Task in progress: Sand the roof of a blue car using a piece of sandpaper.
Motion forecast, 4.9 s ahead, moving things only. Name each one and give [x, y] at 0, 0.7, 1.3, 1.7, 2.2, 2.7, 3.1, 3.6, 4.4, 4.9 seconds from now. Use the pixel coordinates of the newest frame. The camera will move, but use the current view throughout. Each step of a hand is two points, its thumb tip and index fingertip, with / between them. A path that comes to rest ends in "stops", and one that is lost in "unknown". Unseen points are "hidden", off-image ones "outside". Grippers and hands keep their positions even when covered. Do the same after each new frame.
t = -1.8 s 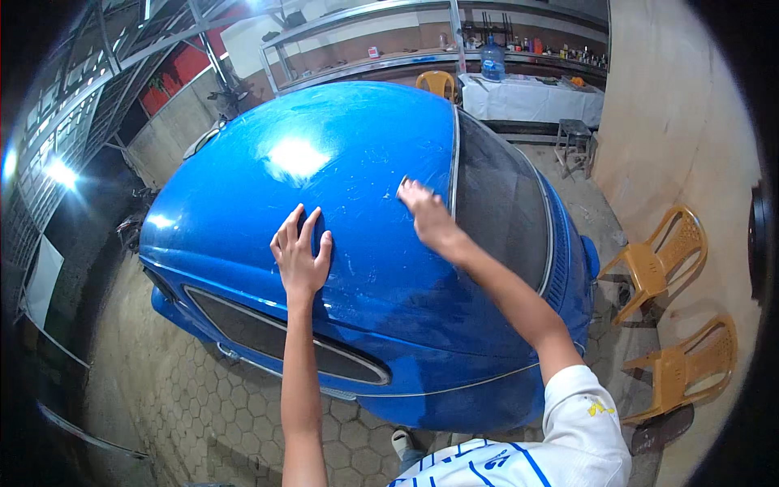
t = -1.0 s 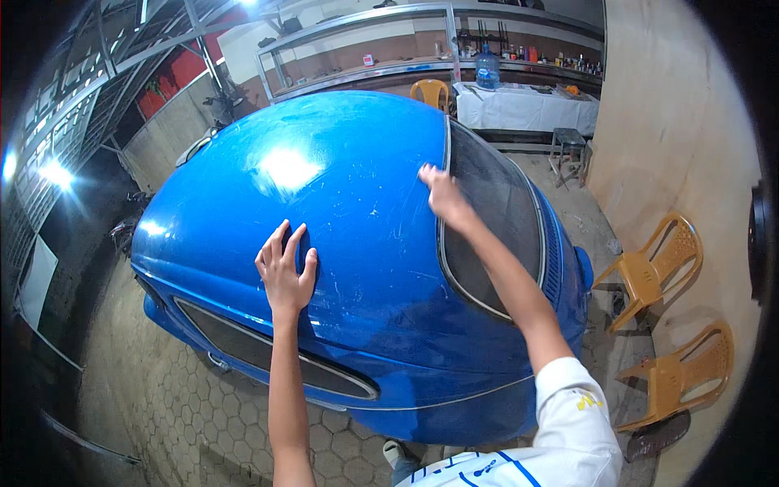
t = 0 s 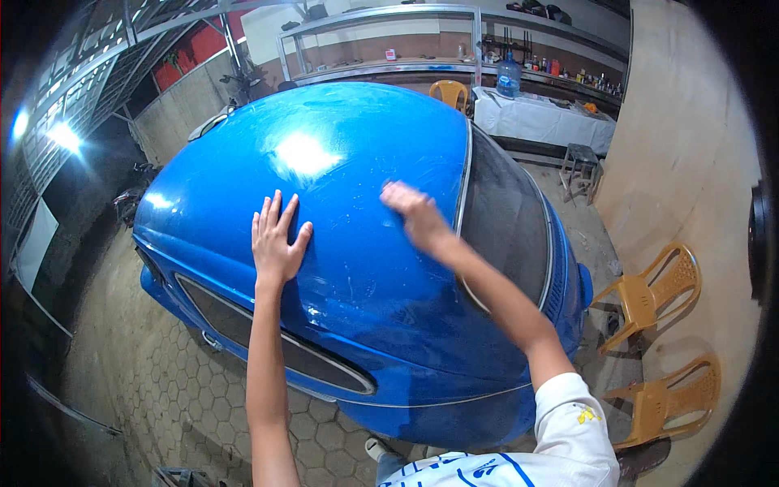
small folded piece of gray sandpaper: [387, 190] [413, 171] [361, 189] [374, 186] [352, 184] [266, 210] [261, 213] [205, 226] [203, 248] [193, 242]
left hand: [308, 225]/[293, 195] [282, 231]/[276, 200] [251, 230]/[246, 198] [253, 233]/[252, 202] [232, 221]/[233, 195] [231, 221]/[232, 197] [222, 226]/[220, 201] [190, 236]/[190, 212] stops
right hand: [406, 205]/[384, 197] [419, 178]/[407, 169] [366, 201]/[358, 186] [380, 198]/[371, 181] [357, 198]/[343, 180] [273, 226]/[267, 212] [269, 225]/[262, 211] [212, 244]/[205, 230] [209, 264]/[203, 250] [198, 258]/[189, 243]

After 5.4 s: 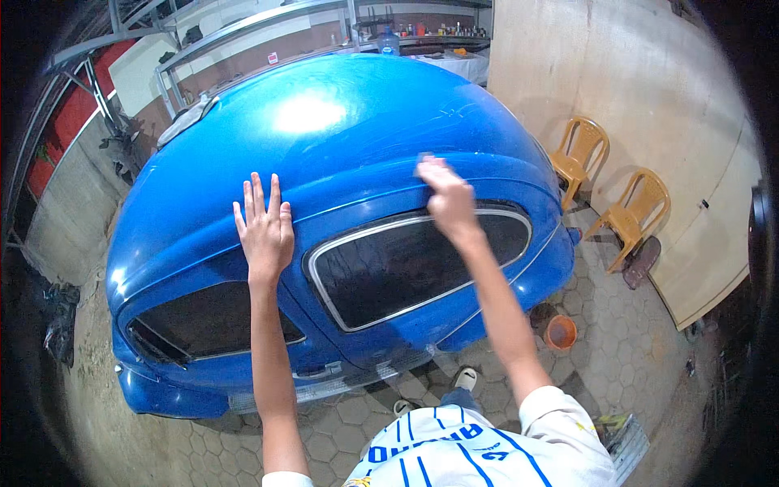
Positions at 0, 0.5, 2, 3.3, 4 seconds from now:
small folded piece of gray sandpaper: [426, 164] [475, 155] [392, 103] hidden hidden
right hand: [440, 187]/[421, 168] [486, 173]/[471, 156] [374, 146]/[382, 108] [387, 151]/[399, 111] [415, 109]/[430, 93]

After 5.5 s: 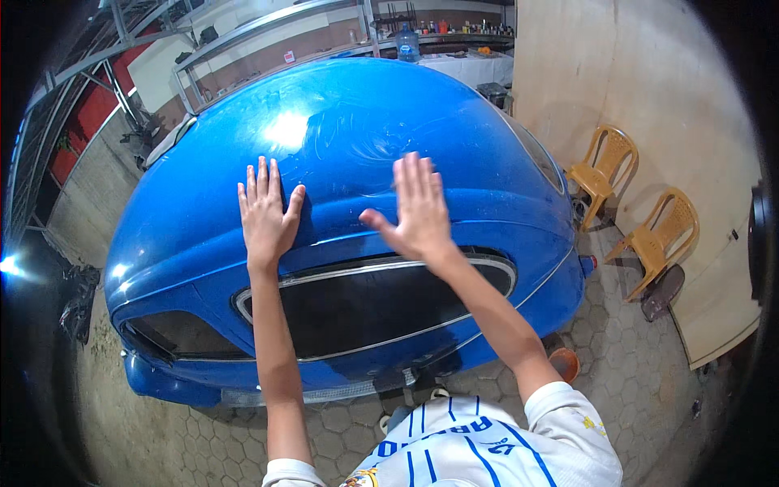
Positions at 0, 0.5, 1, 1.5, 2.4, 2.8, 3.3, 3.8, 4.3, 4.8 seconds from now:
small folded piece of gray sandpaper: hidden hidden [444, 184] [443, 194] [363, 189] [337, 203] [312, 218] [224, 248] [212, 248] [232, 194]
left hand: [299, 187]/[269, 161] [327, 184]/[307, 153] [337, 184]/[314, 151] [356, 177]/[345, 147] [266, 214]/[254, 188] [256, 224]/[242, 195] [215, 241]/[201, 215] [199, 246]/[189, 220] [198, 254]/[191, 227] [249, 235]/[227, 184]
right hand: [362, 218]/[406, 158] [379, 212]/[425, 159] [395, 236]/[431, 175] [426, 252]/[434, 185] [381, 272]/[354, 210] [367, 284]/[339, 220] [371, 254]/[354, 224] [251, 286]/[247, 250] [233, 283]/[222, 257] [269, 233]/[267, 210]

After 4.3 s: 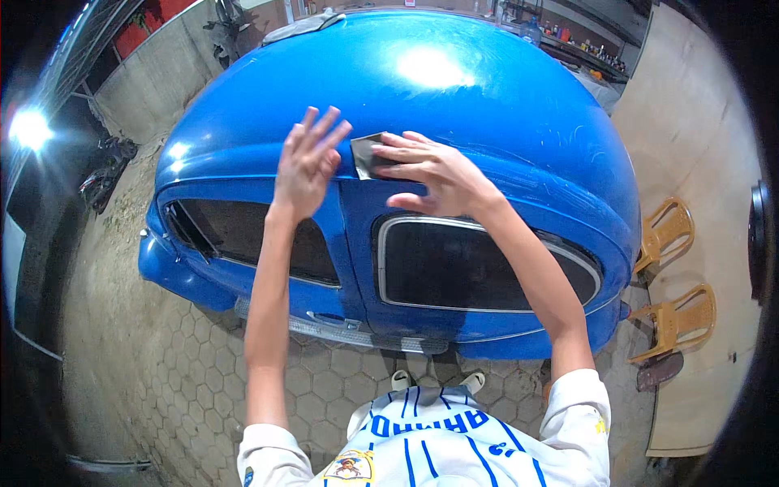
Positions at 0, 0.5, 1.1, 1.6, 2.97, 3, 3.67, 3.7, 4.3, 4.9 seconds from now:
small folded piece of gray sandpaper: [371, 156] [415, 108] [435, 89] hidden [453, 86] [457, 95] [420, 109] [422, 121] [400, 100] [385, 99]
left hand: [342, 155]/[339, 121] [429, 160]/[411, 96] [463, 138]/[425, 75] [502, 110]/[456, 65] [484, 119]/[451, 73] [486, 126]/[453, 78] [461, 152]/[412, 93] [463, 167]/[414, 103] [440, 132]/[392, 83] [428, 125]/[376, 80]
right hand: [389, 204]/[380, 170] [461, 170]/[455, 144] [478, 161]/[477, 139] [532, 176]/[534, 148] stops

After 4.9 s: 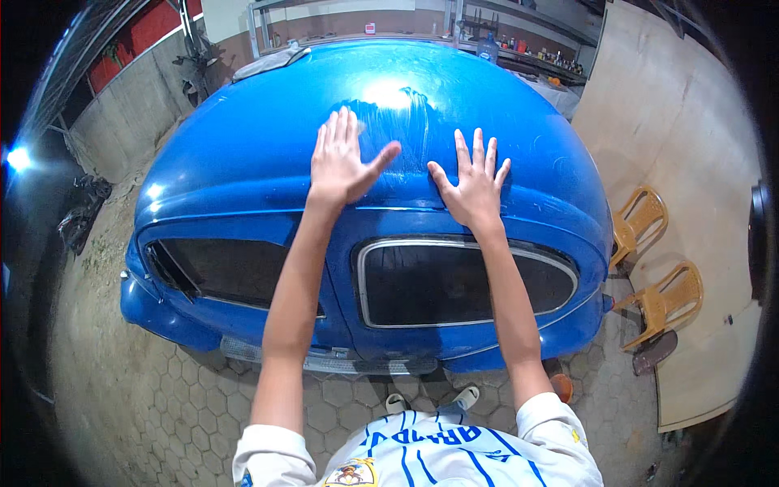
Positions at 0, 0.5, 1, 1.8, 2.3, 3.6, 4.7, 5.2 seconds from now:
small folded piece of gray sandpaper: [354, 128] [325, 122] [330, 134] [309, 123] [314, 157] [298, 134] [298, 150] [278, 137]
left hand: [397, 150]/[345, 110] [362, 132]/[316, 103] [367, 147]/[315, 112] [356, 130]/[304, 105] [361, 182]/[304, 137] [322, 173]/[299, 119] [295, 134]/[293, 125] [266, 122]/[265, 115]

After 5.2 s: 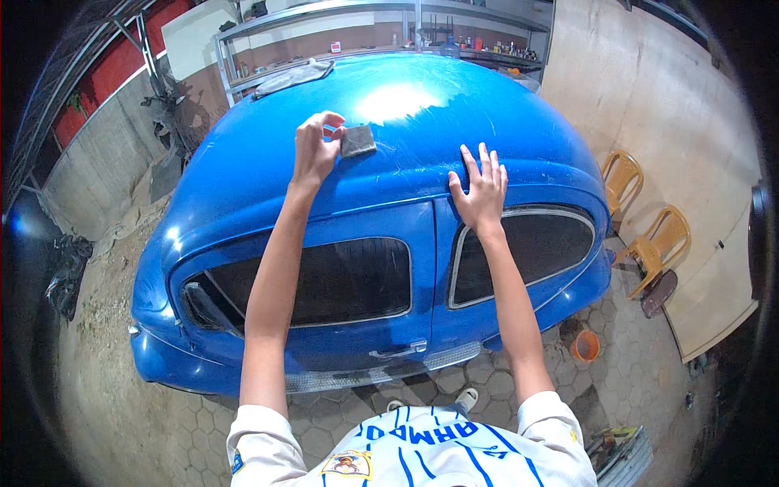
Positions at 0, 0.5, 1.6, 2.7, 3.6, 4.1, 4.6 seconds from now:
small folded piece of gray sandpaper: [357, 141] [356, 154] [344, 139] [350, 178] [291, 142] [343, 168] [365, 171]
left hand: [343, 127]/[341, 121] [335, 164]/[347, 152] [337, 144]/[345, 132] [354, 181]/[351, 167] [305, 147]/[305, 135] [347, 183]/[360, 161] [362, 188]/[375, 166]

